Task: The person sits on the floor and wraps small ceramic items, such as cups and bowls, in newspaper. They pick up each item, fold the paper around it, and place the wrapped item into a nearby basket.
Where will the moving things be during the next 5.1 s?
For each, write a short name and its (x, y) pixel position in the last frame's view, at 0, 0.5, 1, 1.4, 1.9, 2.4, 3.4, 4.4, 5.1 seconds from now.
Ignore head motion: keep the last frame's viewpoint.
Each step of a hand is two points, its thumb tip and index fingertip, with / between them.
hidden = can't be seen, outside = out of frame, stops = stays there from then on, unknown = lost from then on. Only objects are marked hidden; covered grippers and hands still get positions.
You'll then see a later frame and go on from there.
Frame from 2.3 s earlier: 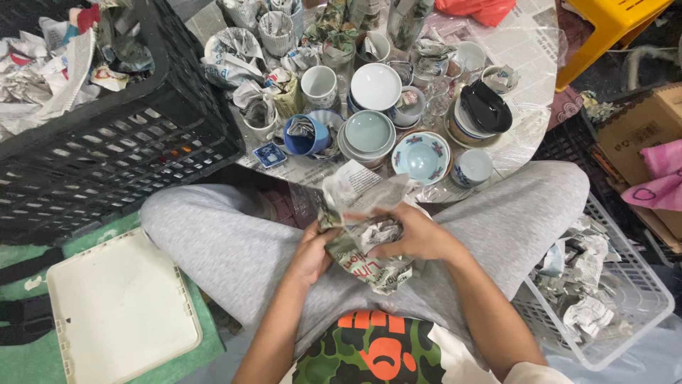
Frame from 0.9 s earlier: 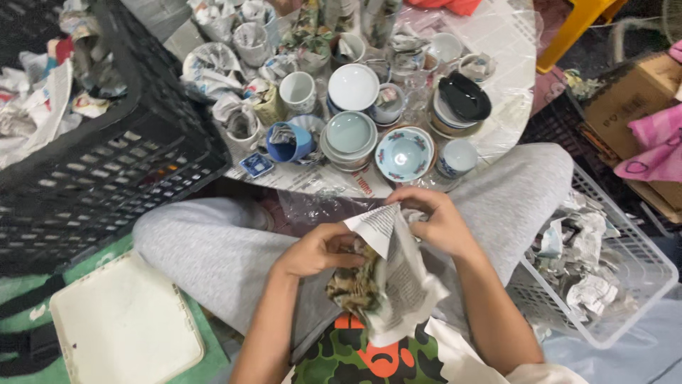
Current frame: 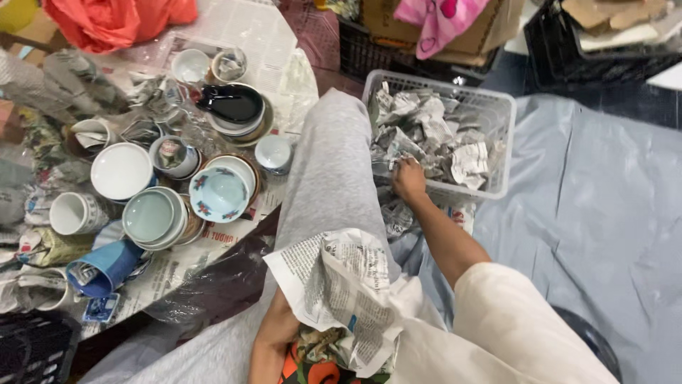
newspaper sheet with green photo print: (341, 301) (336, 302) (320, 307) (319, 309) (308, 339) (246, 374) (249, 335) (237, 347) (220, 292)
small crumpled newspaper wad: (402, 148) (399, 147) (397, 150) (397, 152) (384, 163) stops
left hand: (317, 301)/(309, 269) (313, 302)/(305, 270) (295, 301)/(285, 272) (295, 302)/(288, 276) (277, 331)/(281, 290) (234, 336)/(230, 299) (222, 319)/(229, 298) (210, 348)/(222, 323) (216, 312)/(214, 296)
right hand: (395, 169)/(397, 163) (391, 156)/(401, 158) (380, 188)/(393, 164) (376, 178)/(390, 172) (309, 259)/(281, 229) (254, 301)/(238, 310) (252, 297)/(235, 278) (253, 275)/(235, 256) (239, 299)/(224, 234)

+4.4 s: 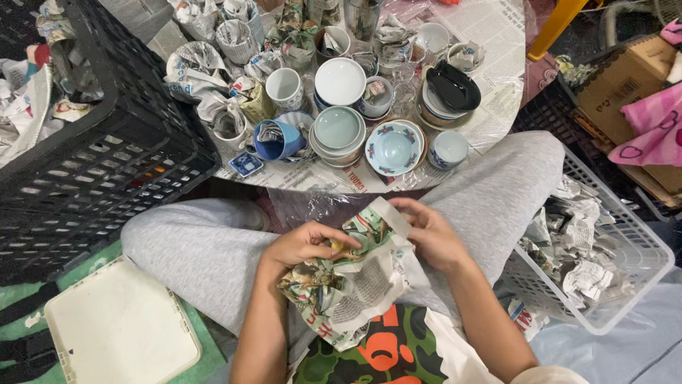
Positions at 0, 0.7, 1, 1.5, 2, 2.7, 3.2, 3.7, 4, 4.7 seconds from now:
newspaper sheet with green photo print: (350, 273) (369, 223) (363, 222) (360, 213) (372, 224) (377, 252) (377, 275) (382, 271) (379, 233) (339, 240)
left hand: (337, 257)/(354, 246) (356, 235)/(363, 223) (354, 226)/(356, 219) (349, 221)/(343, 189) (348, 220)/(353, 195) (342, 241)/(354, 231) (322, 281)/(349, 261) (363, 278)/(376, 274) (362, 244)/(373, 235) (337, 235)/(346, 226)
right hand: (396, 230)/(389, 205) (385, 239)/(401, 184) (388, 225)/(396, 188) (382, 245)/(378, 223) (390, 228)/(386, 214) (398, 233)/(389, 217) (401, 256)/(392, 255) (397, 239)/(391, 228) (391, 238)/(387, 198) (367, 264)/(336, 242)

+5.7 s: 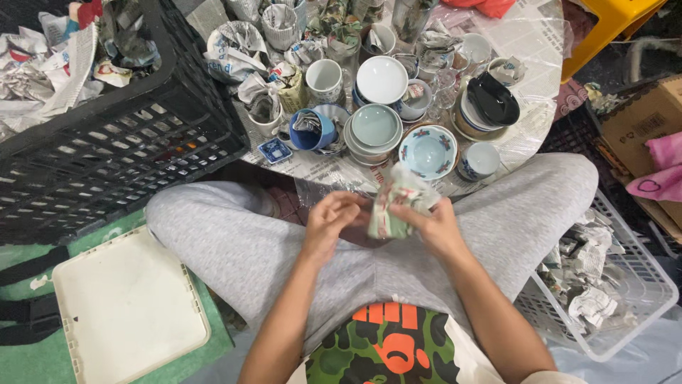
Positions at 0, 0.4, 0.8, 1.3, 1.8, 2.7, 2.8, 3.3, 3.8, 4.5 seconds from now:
newspaper sheet with green photo print: (399, 205) (387, 221) (386, 225) (370, 210) (359, 205) (325, 76) hidden hidden hidden (331, 79)
newspaper sheet with red letters and blue stripe: (289, 86) (289, 86) (289, 86) (289, 86) (289, 86) (289, 86) (289, 86) (292, 86) (291, 60) (367, 218)
left hand: (357, 210)/(360, 199) (365, 223)/(370, 205) (355, 218)/(372, 213) (360, 214)/(354, 189) (342, 210)/(343, 196) (347, 207)/(346, 189) (347, 207)/(347, 189) (343, 208)/(346, 191) (345, 208)/(347, 192) (340, 222)/(366, 195)
right hand: (395, 210)/(394, 194) (398, 228)/(387, 202) (402, 228)/(384, 222) (389, 217)/(381, 193) (384, 199)/(372, 189) (330, 75)/(330, 64) (321, 71)/(317, 55) (297, 98)/(281, 59) (290, 74)/(289, 27) (379, 243)/(380, 204)

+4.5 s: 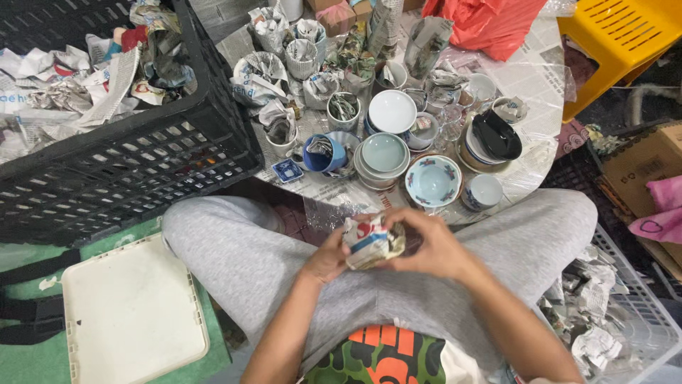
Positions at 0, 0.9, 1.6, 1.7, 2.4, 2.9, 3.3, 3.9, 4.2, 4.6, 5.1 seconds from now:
newspaper sheet with red letters and blue stripe: (372, 241) (365, 234) (366, 240) (363, 237) (353, 261) (356, 262) (362, 269) (364, 268) (366, 266) (371, 264) (373, 256)
small pink cup: hidden hidden hidden hidden hidden hidden hidden (362, 278) (358, 267) (362, 267) (345, 206)
left hand: (346, 244)/(371, 219) (335, 219)/(362, 217) (339, 223)/(363, 214) (330, 217)/(357, 211) (337, 212)/(376, 223) (349, 213)/(388, 234) (355, 221)/(385, 243) (351, 219)/(379, 239) (346, 213)/(375, 228) (343, 214)/(381, 225) (357, 241)/(374, 217)
right hand: (384, 266)/(386, 228) (396, 242)/(395, 238) (383, 269)/(388, 244) (382, 266)/(382, 245) (381, 300)/(370, 288) (378, 301)/(385, 289) (375, 311)/(383, 281) (403, 286)/(399, 274) (407, 288)/(414, 282) (399, 275)/(395, 270) (393, 259)/(387, 239)

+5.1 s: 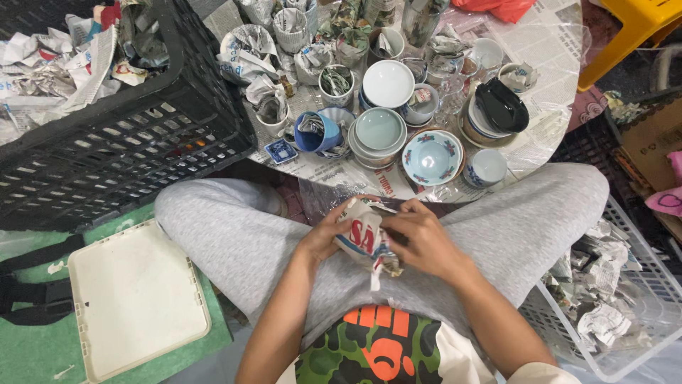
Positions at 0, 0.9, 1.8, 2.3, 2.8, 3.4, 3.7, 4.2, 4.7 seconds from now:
newspaper sheet with red letters and blue stripe: (365, 237) (384, 234) (371, 236) (360, 201) (379, 202) (399, 202) (400, 212) (403, 202) (398, 195)
small pink cup: (337, 186) (307, 72) (308, 98) stops
left hand: (349, 222)/(369, 198) (356, 238)/(361, 203) (357, 243)/(362, 197) (348, 217)/(335, 177) (355, 235)/(342, 168) (352, 233)/(341, 177) (355, 232)/(355, 193) (357, 217)/(337, 217) (346, 211)/(338, 202)
right hand: (386, 241)/(380, 220) (313, 58)/(319, 59) (305, 89)/(315, 75) (383, 188)/(372, 145) (407, 233)/(414, 217) (408, 244)/(422, 231) (409, 245)/(423, 233) (419, 234)/(436, 227) (437, 223)/(444, 219)

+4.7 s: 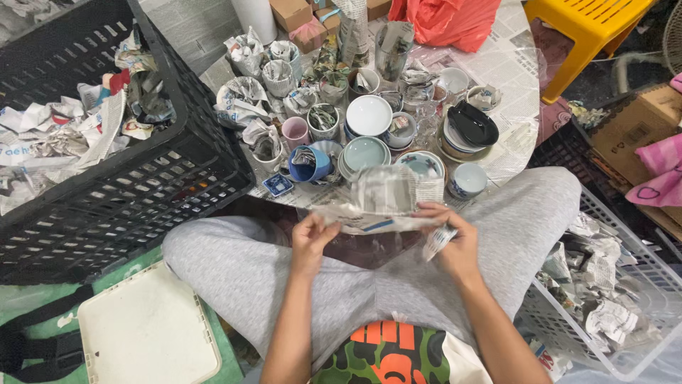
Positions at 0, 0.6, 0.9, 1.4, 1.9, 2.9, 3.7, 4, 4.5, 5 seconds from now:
newspaper sheet with red letters and blue stripe: (382, 208) (388, 213) (381, 214) (378, 216) (372, 219) (388, 250) (398, 264) (399, 290) (386, 256) (383, 250)
left hand: (336, 229)/(328, 222) (357, 263)/(359, 224) (368, 244)/(368, 234) (351, 230)/(321, 196) (344, 226)/(343, 213) (353, 235)/(355, 227) (346, 260)/(359, 254) (352, 270)/(368, 271) (363, 252)/(374, 243) (352, 232)/(381, 243)
right hand: (421, 230)/(426, 225) (432, 223)/(439, 213) (429, 219)/(441, 207) (423, 224)/(424, 218) (405, 243)/(406, 230) (416, 225)/(422, 215) (420, 214)/(417, 212) (397, 227)/(394, 220) (373, 241)/(356, 207) (391, 218)/(378, 197)

